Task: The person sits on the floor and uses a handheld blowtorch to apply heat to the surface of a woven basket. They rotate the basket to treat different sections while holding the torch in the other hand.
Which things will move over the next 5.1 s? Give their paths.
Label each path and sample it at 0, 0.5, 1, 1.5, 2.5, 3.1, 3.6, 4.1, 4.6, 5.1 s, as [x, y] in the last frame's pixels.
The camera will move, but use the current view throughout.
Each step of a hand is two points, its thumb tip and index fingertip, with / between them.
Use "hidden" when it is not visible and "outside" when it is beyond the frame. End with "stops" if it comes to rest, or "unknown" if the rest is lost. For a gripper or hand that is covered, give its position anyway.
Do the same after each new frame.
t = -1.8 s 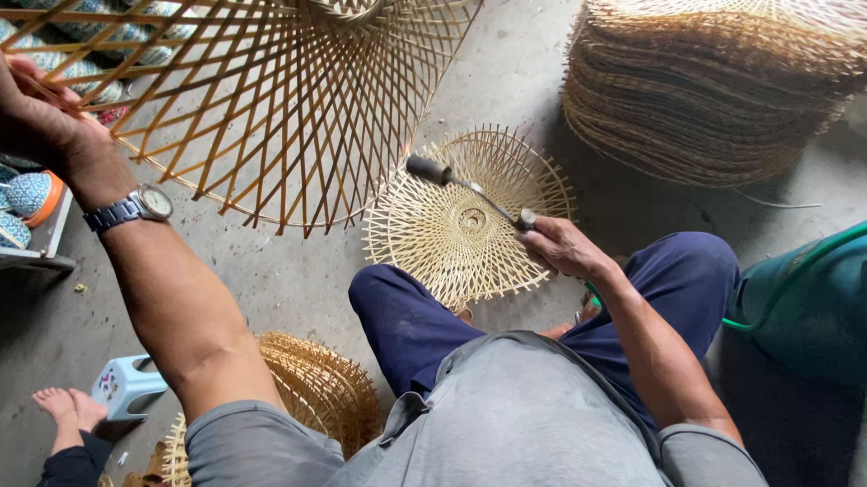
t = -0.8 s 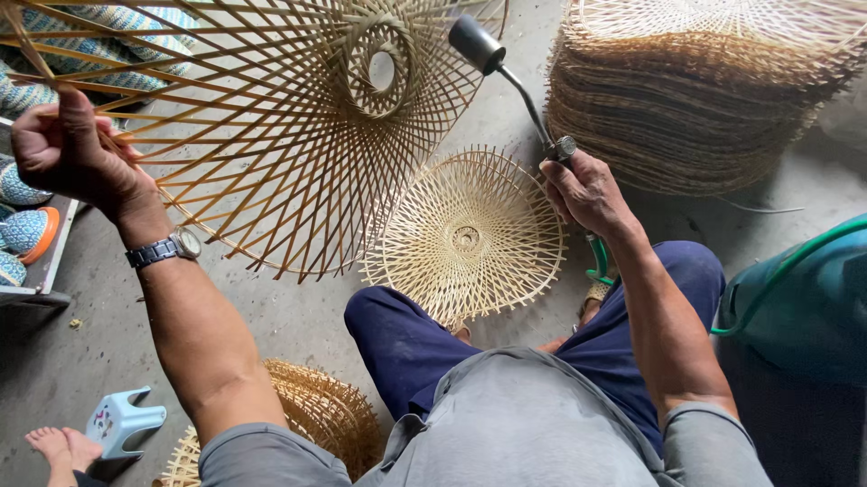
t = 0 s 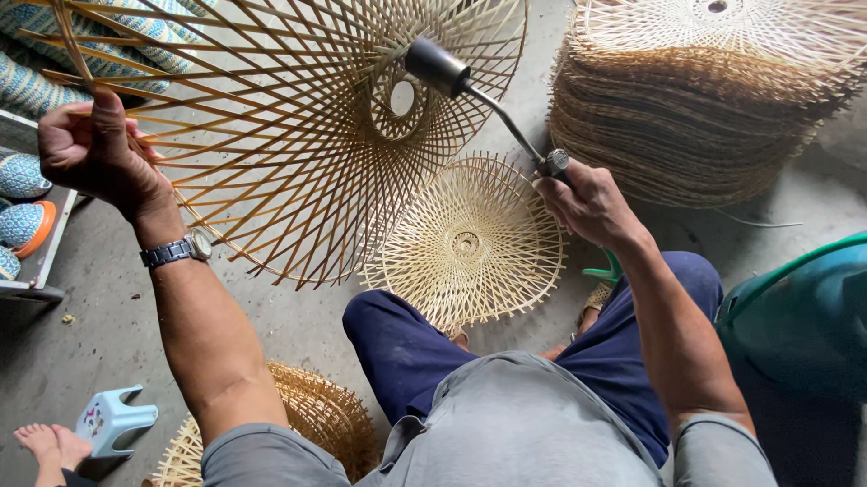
gas blowtorch with green hose: [496, 108] [531, 80] [514, 101] [506, 59] [517, 132] [488, 192] [465, 219] [481, 154] [482, 139] [484, 93]
round woven bamboo basket: [398, 99] [401, 110] [402, 117] [404, 122] [387, 85] [352, 71] [324, 89] [378, 56] [407, 94] [434, 146]
left hand: [102, 96]/[103, 120] [113, 97]/[107, 116] [124, 101]/[119, 120] [131, 112]/[125, 126] [79, 87]/[74, 108] [13, 99]/[42, 123] [29, 91]/[56, 117] [95, 104]/[103, 128] [178, 115]/[180, 139] [271, 124]/[262, 139]
right hand: [544, 172]/[547, 185] [564, 151]/[567, 163] [558, 164]/[565, 175] [538, 143]/[550, 154] [542, 198]/[543, 209] [528, 238]/[537, 253] [513, 252]/[518, 262] [521, 212]/[529, 228] [521, 212]/[527, 223] [522, 169]/[523, 176]

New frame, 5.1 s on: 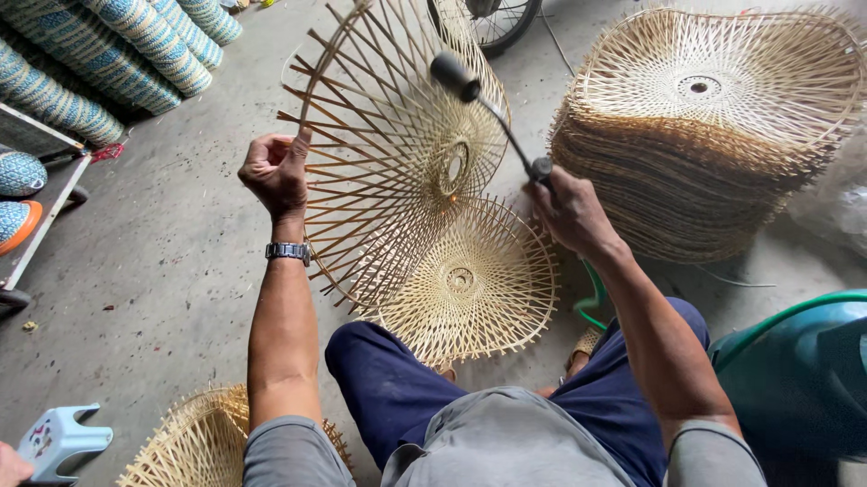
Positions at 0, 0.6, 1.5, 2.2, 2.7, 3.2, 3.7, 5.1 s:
gas blowtorch with green hose: [500, 120] [472, 149] [476, 187] [525, 193] [488, 220] [537, 172] [505, 176] [440, 111]
round woven bamboo basket: [448, 165] [461, 183] [428, 141] [448, 223] [442, 219] [438, 200] [457, 208] [465, 260]
left hand: [303, 131]/[291, 144] [343, 122]/[337, 132] [335, 115]/[336, 123] [427, 257]/[387, 236] [422, 232]/[423, 226] [404, 183]/[405, 179] [399, 135]/[387, 135] [367, 207]/[325, 166]
right hand: [530, 189]/[530, 196] [508, 208]/[515, 215] [512, 238]/[519, 244] [544, 250]/[547, 264] [533, 266]/[537, 266] [559, 225]/[562, 236] [542, 235]/[543, 247] [475, 182]/[488, 155]

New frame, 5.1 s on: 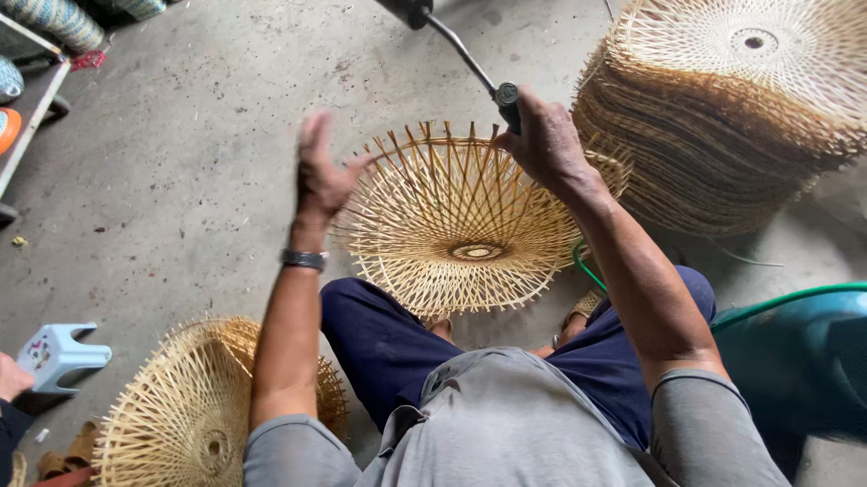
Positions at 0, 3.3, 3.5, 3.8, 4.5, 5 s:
gas blowtorch with green hose: [461, 51] [490, 192] [490, 182] [491, 168] [510, 168] [537, 150]
round woven bamboo basket: [214, 444] hidden hidden [387, 40] [380, 48] [381, 86]
right hand: [493, 139]/[511, 109] [521, 238]/[525, 249] [521, 234]/[524, 245] [515, 222]/[518, 234] [531, 210]/[534, 228] [553, 206]/[554, 225]

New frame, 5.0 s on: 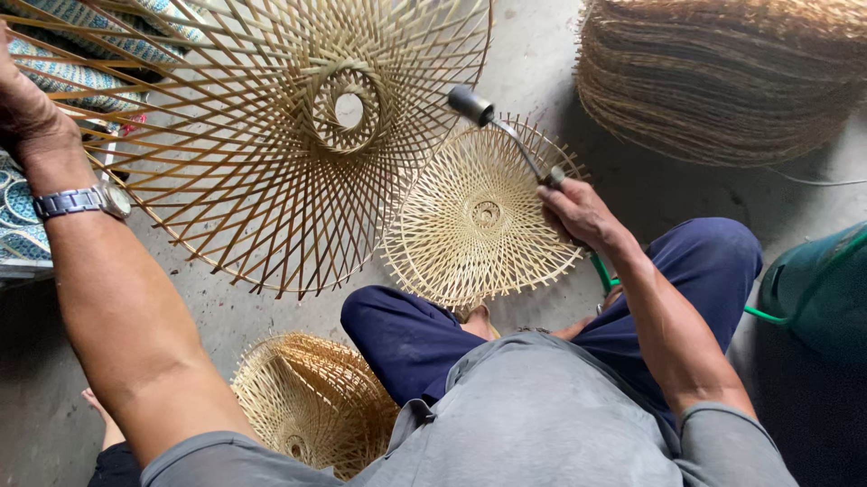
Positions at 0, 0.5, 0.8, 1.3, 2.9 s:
gas blowtorch with green hose: [512, 135] [538, 116] [553, 90] [558, 71] [472, 30]
round woven bamboo basket: [347, 108] [349, 120] [350, 137] [354, 138] [370, 166]
left hand: [34, 27]/[47, 32] [30, 33]/[44, 36] [25, 40]/[39, 41] [27, 48]/[31, 54] [121, 53]/[71, 23]
right hand: [541, 189]/[547, 208] [555, 164]/[560, 186] [566, 141]/[571, 163] [571, 132]/[579, 154] [513, 103]/[528, 116]

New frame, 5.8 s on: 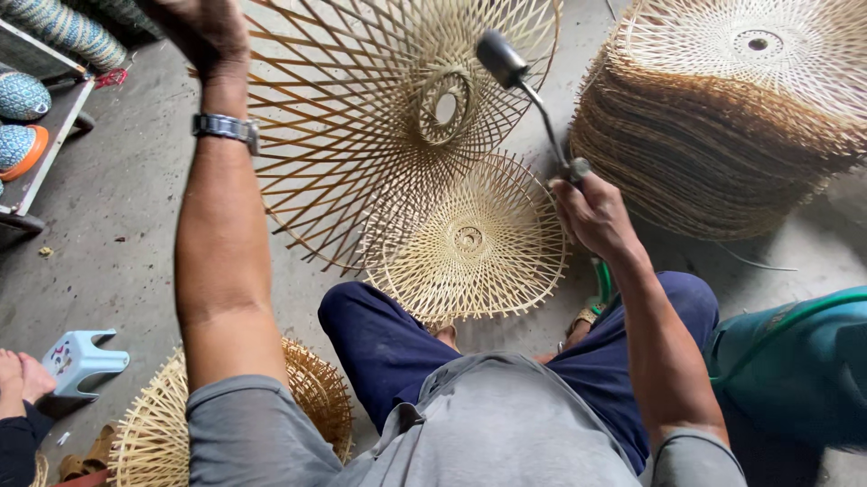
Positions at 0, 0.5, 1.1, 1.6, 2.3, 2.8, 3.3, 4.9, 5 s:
gas blowtorch with green hose: [540, 110] [485, 218] [559, 109] [626, 87] [601, 133] [574, 140] [599, 171] hidden hidden
round woven bamboo basket: hidden hidden [434, 134] [442, 167] [411, 259] [404, 266] [417, 267] [322, 129] [317, 125]
right hand: [558, 183]/[561, 202] [530, 256]/[542, 270] [579, 179]/[583, 201] [602, 176]/[611, 174] [587, 209]/[595, 203] [568, 214]/[574, 208] [594, 220]/[600, 226] unknown

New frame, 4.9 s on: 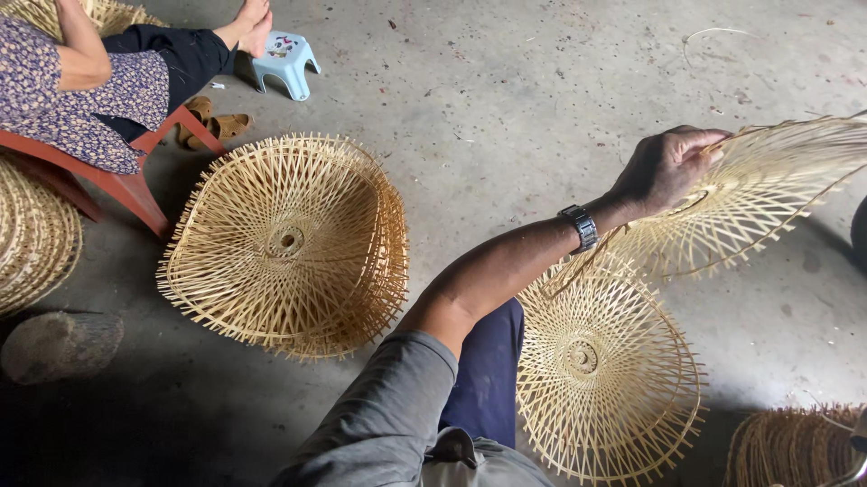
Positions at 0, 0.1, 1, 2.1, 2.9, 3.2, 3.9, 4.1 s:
gas blowtorch with green hose: hidden hidden [751, 317] outside outside [784, 287] [761, 291] [858, 328]
round woven bamboo basket: [711, 196] [717, 191] [770, 189] [742, 233] [731, 234] [740, 224] [757, 213] [759, 215]
left hand: [718, 154]/[726, 135] [713, 149]/[723, 130] [666, 99]/[683, 84] [668, 118]/[680, 109] [626, 100]/[641, 92] [623, 94]/[638, 85] stops

